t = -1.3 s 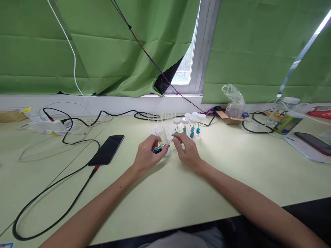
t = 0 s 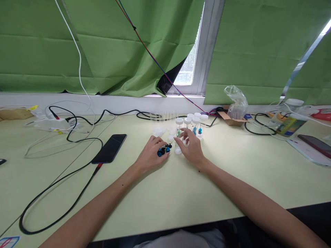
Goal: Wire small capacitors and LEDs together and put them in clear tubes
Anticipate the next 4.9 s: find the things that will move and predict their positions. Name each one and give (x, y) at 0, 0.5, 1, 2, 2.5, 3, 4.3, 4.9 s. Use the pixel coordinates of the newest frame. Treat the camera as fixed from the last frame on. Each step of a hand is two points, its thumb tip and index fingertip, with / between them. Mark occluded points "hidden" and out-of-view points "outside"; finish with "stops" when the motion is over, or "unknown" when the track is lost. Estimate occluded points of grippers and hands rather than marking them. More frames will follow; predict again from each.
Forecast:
clear tube with white cap: (177, 143) (179, 142) (181, 140) (183, 139) (182, 136) stops
left hand: (168, 152)/(168, 147) (169, 152)/(171, 150) (169, 152)/(172, 153) (167, 146)/(169, 144) (167, 146)/(169, 144) (169, 148)/(169, 143) (169, 144)/(167, 147) (165, 142)/(163, 145)
right hand: (176, 139)/(179, 131) (177, 138)/(180, 129) (180, 135)/(184, 128) (186, 133)/(193, 124) (170, 152)/(167, 144) (170, 152)/(166, 145) (171, 151)/(169, 141) (169, 156)/(166, 151)

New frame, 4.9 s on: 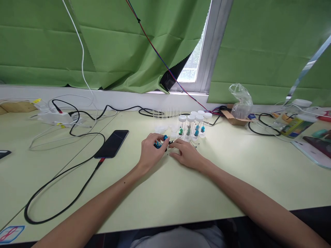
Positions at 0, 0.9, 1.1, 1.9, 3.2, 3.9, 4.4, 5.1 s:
blue capacitor with wire lead: (165, 138) (163, 136) (163, 136) (160, 133) (162, 140) (166, 140) (171, 143) (171, 146)
left hand: (168, 139)/(166, 142) (165, 137)/(164, 140) (166, 137)/(164, 141) (163, 134)/(161, 137) (165, 140)/(161, 145) (167, 141)/(167, 144) (171, 146)/(171, 148) (171, 148)/(170, 148)
right hand: (171, 153)/(168, 148) (173, 153)/(169, 148) (171, 155)/(167, 154) (170, 154)/(169, 155) (171, 154)/(169, 154) (173, 145)/(170, 139) (173, 147)/(172, 150) (178, 138)/(179, 141)

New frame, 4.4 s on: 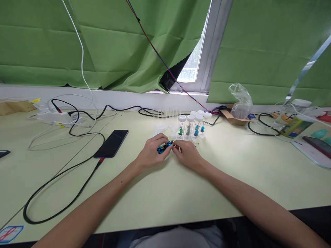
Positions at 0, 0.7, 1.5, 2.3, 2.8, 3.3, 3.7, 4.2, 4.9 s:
blue capacitor with wire lead: (170, 143) (170, 146) (171, 147) (171, 147) (171, 146) (168, 142) (163, 136) stops
left hand: (171, 145)/(170, 148) (171, 148)/(170, 148) (172, 149)/(172, 150) (173, 149)/(172, 150) (172, 148)/(171, 150) (170, 143)/(168, 145) (166, 137)/(163, 138) (168, 137)/(162, 137) (168, 137)/(164, 140)
right hand: (173, 147)/(172, 150) (178, 138)/(178, 141) (175, 140)/(175, 143) (174, 140)/(176, 144) (174, 139)/(176, 144) (173, 140)/(173, 140) (171, 146)/(171, 147) (169, 155)/(167, 155) (169, 154)/(169, 156)

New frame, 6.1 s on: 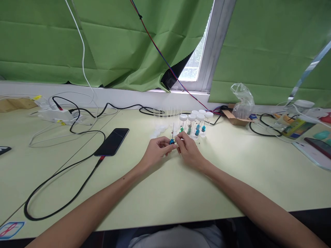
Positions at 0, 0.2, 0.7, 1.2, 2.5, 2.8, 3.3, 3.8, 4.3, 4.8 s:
blue capacitor with wire lead: (172, 141) (173, 142) (174, 143) (174, 144) (176, 144) (175, 143) (174, 142) (174, 140) (165, 131) (164, 130)
left hand: (178, 144)/(173, 149) (179, 146)/(173, 150) (181, 148)/(172, 152) (181, 148)/(171, 152) (181, 145)/(176, 154) (181, 144)/(176, 153) (180, 143)/(176, 154) (178, 141)/(174, 152) (169, 132)/(166, 143) (168, 131)/(165, 143)
right hand: (176, 137)/(178, 143) (177, 138)/(178, 144) (176, 138)/(180, 145) (176, 138)/(181, 146) (175, 137)/(179, 145) (175, 137)/(179, 145) (175, 136)/(179, 144) (176, 134)/(180, 143) (176, 142)/(174, 142) (174, 149)/(165, 142)

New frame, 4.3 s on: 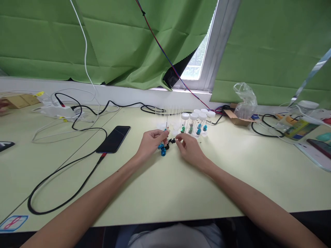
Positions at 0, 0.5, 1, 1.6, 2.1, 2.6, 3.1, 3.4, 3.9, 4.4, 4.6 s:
small LED with thin wire leads: hidden hidden hidden hidden hidden hidden (176, 139) (176, 132) (179, 131) (178, 135) (178, 137)
right hand: (178, 141)/(175, 140) (175, 147)/(166, 140) (175, 145)/(169, 142) (175, 146)/(168, 141) (174, 145)/(170, 143) (173, 145)/(173, 145) (175, 140)/(174, 142) (178, 136)/(177, 139) (180, 136)/(180, 129) (183, 136)/(173, 134) (182, 136)/(174, 137)

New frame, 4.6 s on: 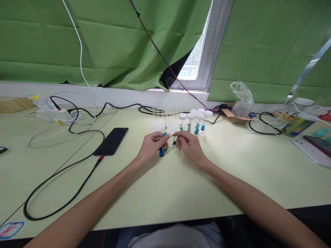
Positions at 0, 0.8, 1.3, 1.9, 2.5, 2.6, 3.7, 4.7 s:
blue capacitor with wire lead: (165, 134) (165, 134) (166, 136) (166, 137) (166, 137) (166, 137) (167, 138) (168, 142)
right hand: (180, 136)/(172, 137) (174, 137)/(173, 140) (177, 136)/(174, 136) (183, 134)/(178, 135) (180, 136)/(177, 137) (178, 136)/(175, 137) (177, 135)/(176, 137) (179, 133)/(181, 137)

